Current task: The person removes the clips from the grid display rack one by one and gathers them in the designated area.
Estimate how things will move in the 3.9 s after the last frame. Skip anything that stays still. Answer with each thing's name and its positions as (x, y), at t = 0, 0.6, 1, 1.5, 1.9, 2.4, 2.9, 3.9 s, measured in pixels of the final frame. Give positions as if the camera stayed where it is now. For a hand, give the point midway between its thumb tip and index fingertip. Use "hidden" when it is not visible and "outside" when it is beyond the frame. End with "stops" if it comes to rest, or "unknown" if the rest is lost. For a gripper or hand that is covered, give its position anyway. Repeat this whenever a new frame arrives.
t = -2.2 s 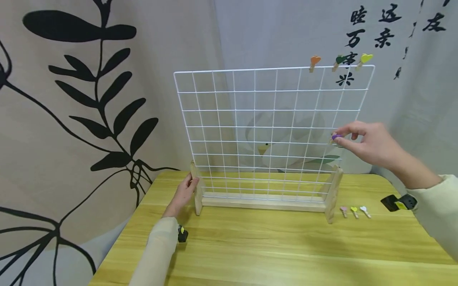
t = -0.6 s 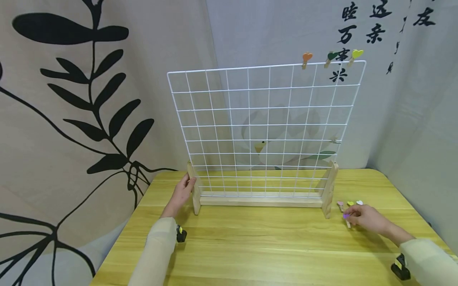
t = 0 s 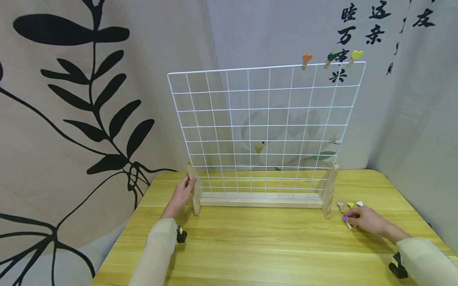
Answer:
right hand: (338, 219) (340, 217) (343, 195) (332, 139) (318, 100) (309, 61) (304, 59) (303, 59)

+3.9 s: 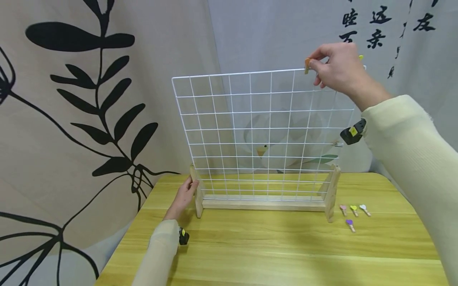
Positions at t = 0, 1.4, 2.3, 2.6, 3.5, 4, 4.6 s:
orange heart clip: (308, 64) (354, 157) (360, 211) (362, 219) (363, 224) stops
right hand: (304, 63) (351, 157) (354, 210) (354, 217) (356, 222) (354, 220) (361, 210)

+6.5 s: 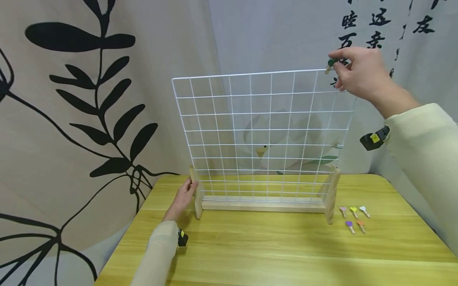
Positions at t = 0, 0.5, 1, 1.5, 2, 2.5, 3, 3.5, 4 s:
green heart clip: (331, 65) (330, 65) (335, 60) (349, 96) (366, 141) (366, 176) (371, 199) (373, 216) (376, 227)
right hand: (327, 61) (326, 64) (332, 59) (344, 95) (361, 140) (359, 174) (363, 197) (365, 214) (369, 224)

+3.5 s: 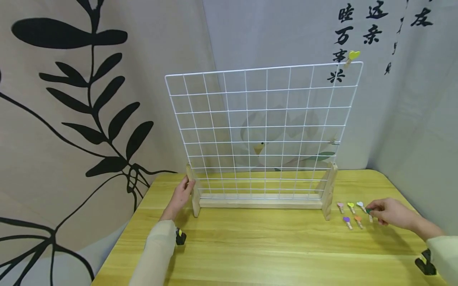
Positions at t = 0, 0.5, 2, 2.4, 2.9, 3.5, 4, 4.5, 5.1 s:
green heart clip: (369, 214) (373, 224) stops
yellow heart clip: (353, 57) (353, 57) (353, 57) (353, 57) (353, 57) (353, 57) (353, 57) (352, 57) (363, 50)
right hand: (362, 211) (366, 221) (371, 201) (374, 167) (369, 104) (357, 55) (347, 58) (346, 55) (357, 47)

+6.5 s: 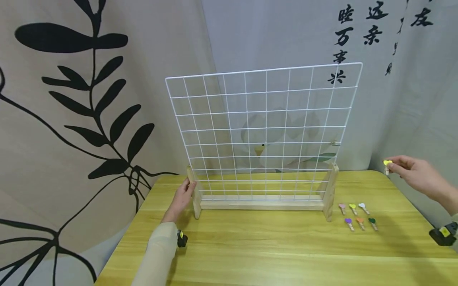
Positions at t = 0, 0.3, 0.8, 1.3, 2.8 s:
yellow heart clip: (387, 165) (386, 188) (386, 216) (385, 221) (385, 222)
right hand: (380, 162) (380, 185) (379, 212) (378, 217) (378, 209)

